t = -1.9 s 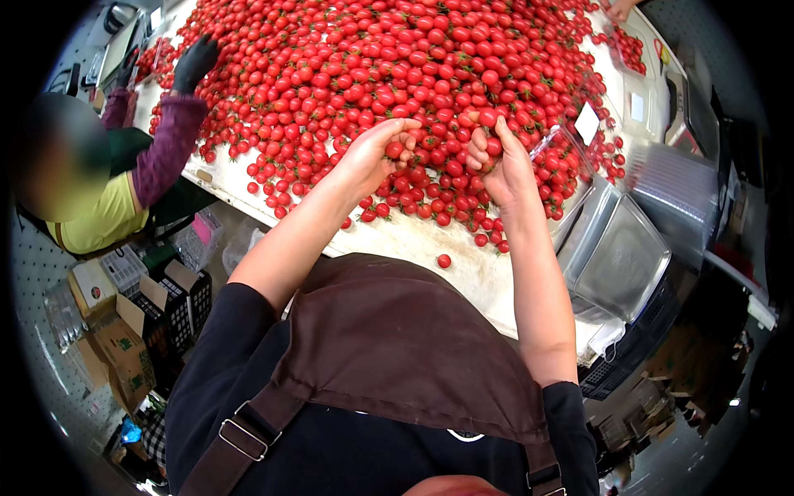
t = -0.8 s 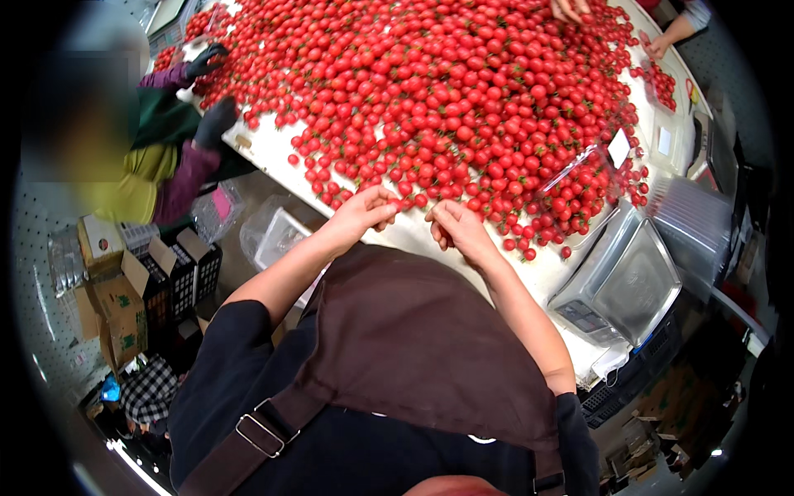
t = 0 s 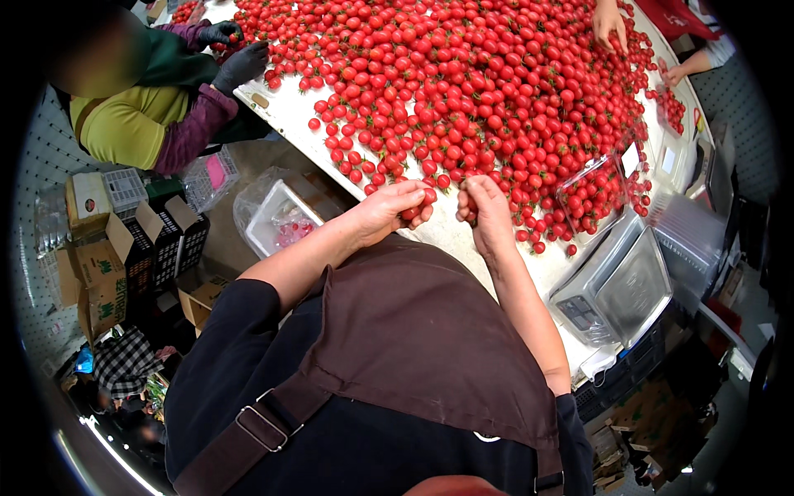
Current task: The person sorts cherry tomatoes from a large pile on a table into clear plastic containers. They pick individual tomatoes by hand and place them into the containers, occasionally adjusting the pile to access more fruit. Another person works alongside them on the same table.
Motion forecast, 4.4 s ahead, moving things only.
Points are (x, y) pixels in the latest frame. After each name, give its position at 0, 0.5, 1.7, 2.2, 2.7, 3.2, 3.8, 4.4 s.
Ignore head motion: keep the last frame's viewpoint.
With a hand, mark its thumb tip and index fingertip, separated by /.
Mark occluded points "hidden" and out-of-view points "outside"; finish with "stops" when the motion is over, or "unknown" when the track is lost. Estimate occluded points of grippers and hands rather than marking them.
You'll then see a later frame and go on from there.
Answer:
handful of cherry tomatoes: (469, 208) hidden (493, 244) (490, 236) (506, 247) (518, 275) (516, 264) (506, 260)
left hand: (424, 190)/(431, 197) (295, 248)/(288, 238) (432, 137)/(439, 135) (449, 127)/(459, 109) (435, 92)/(439, 95) (427, 50)/(409, 48) (421, 44)/(422, 36) (411, 26)/(417, 23)
right hand: (474, 179)/(467, 187) (405, 208)/(400, 197) (502, 224)/(498, 221) (494, 212)/(490, 210) (514, 227)/(510, 225) (527, 258)/(524, 257) (525, 246)/(522, 245) (515, 243)/(512, 243)

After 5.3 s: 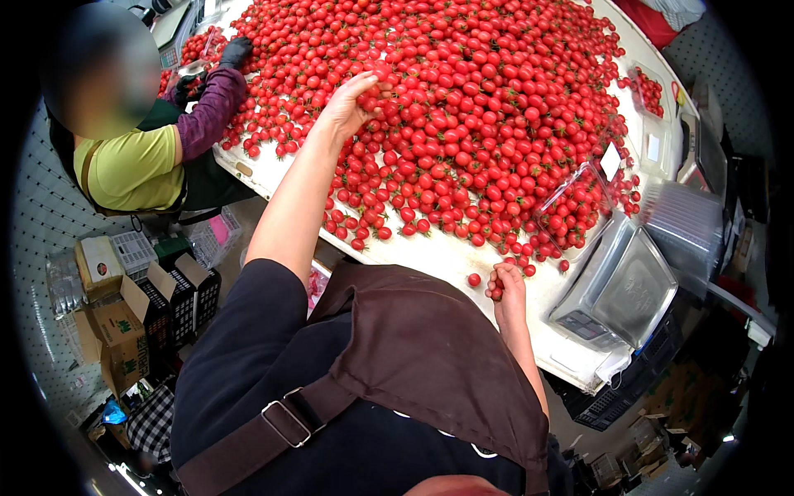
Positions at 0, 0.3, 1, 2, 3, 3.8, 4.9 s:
handful of cherry tomatoes: (494, 286) (493, 283) (493, 284) (495, 282) (496, 268) hidden hidden
yellowish cherry tomato: hidden hidden (411, 74) (441, 86) (480, 261) hidden hidden
left hand: (372, 73)/(381, 74) (399, 69)/(395, 74) (403, 73)/(415, 69) (439, 98)/(436, 80) (472, 266)/(476, 249) (484, 258)/(503, 262) (549, 179)/(544, 168)
right hand: (500, 268)/(496, 267) (499, 264)/(495, 263) (498, 264)/(494, 263) (500, 264)/(496, 262) (481, 265)/(491, 258) (501, 314)/(503, 297) (577, 236)/(586, 224)

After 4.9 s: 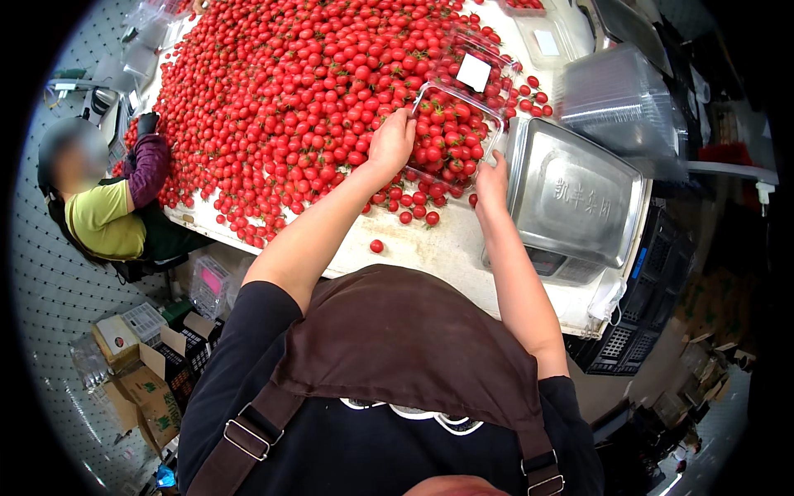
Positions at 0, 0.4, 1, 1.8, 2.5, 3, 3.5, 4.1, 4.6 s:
clear plastic clamshell container with white label: (458, 122) (371, 174) (333, 216) stops
left hand: (412, 121)/(406, 114) (324, 199)/(325, 191) (302, 241)/(301, 234) (281, 256)/(289, 259) (283, 234)/(281, 232) (284, 243)/(282, 240) (300, 234)/(296, 230) (302, 234)/(296, 225) (302, 230)/(297, 223)
right hand: (482, 166)/(494, 152) (415, 220)/(419, 184) (379, 247)/(377, 224) (359, 210)/(360, 208) (408, 97)/(408, 86) (408, 74)/(408, 62) (385, 90)/(393, 88) (387, 101)/(394, 105) (414, 137)/(410, 147)

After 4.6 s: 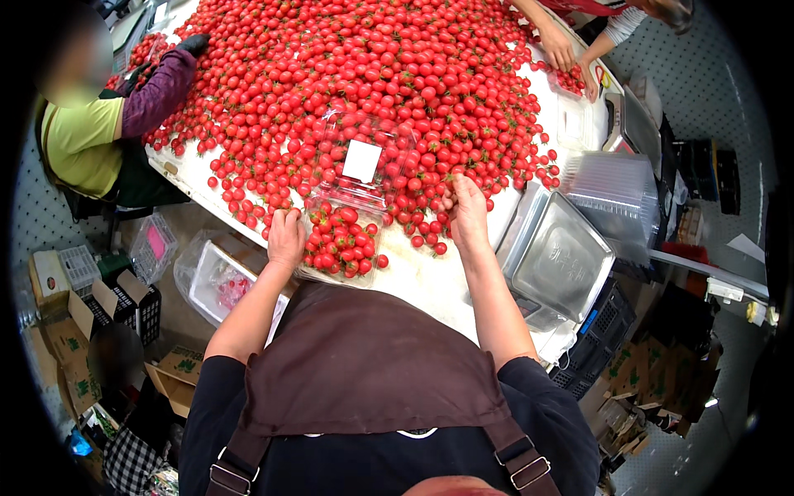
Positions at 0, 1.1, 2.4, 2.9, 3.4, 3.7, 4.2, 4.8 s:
handful of cherry tomatoes: hidden hidden hidden hidden hidden hidden (346, 244) (345, 265)
left hand: (298, 224)/(296, 215) (299, 222)/(297, 213) (297, 224)/(296, 213) (296, 224)/(295, 213) (296, 224)/(295, 214) (280, 227)/(277, 216) (338, 218)/(361, 228) (347, 241)/(355, 253)
right hand: (459, 174)/(449, 181) (463, 169)/(463, 159) (488, 122)/(476, 120) (461, 126)/(476, 123) (449, 107)/(460, 113) (442, 111)/(452, 112) (385, 202)/(385, 185) (488, 130)/(488, 129)

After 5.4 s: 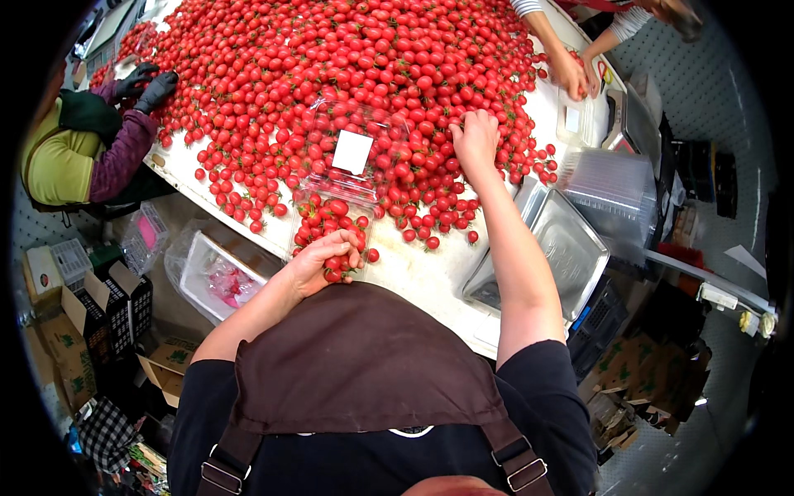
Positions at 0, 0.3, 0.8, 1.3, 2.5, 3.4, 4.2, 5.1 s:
handful of cherry tomatoes: (336, 265) (340, 262) (337, 255) (379, 221) (358, 246) (346, 244) hidden hidden
left hand: (346, 238)/(355, 242) (349, 225)/(366, 239) (341, 222)/(355, 235) (389, 206)/(394, 202) (360, 209)/(376, 230) (345, 216)/(359, 216) (299, 232)/(299, 225) (303, 241)/(302, 232)
right hand: (452, 128)/(462, 121) (398, 195)/(403, 183) (490, 121)/(496, 117) (483, 141)/(485, 134) (491, 143)/(506, 144) (432, 234)/(427, 221) (404, 252)/(402, 244) (369, 224)/(363, 216)

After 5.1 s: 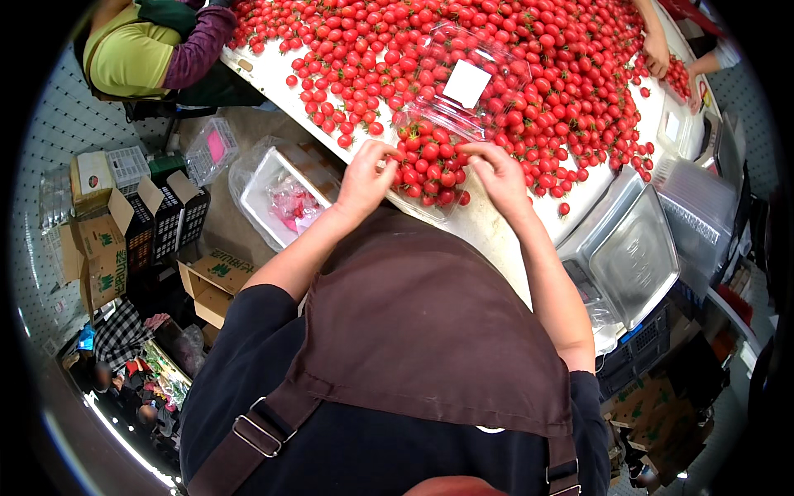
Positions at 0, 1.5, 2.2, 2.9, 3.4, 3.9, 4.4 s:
left hand: (395, 165)/(395, 155) (368, 146)/(369, 138) (377, 146)/(377, 139) stops
right hand: (471, 162)/(465, 153) (538, 178)/(535, 171) (516, 157)/(519, 157) (489, 165)/(500, 154) (469, 173)/(477, 163) (517, 170)/(520, 164) (512, 169)/(518, 162)

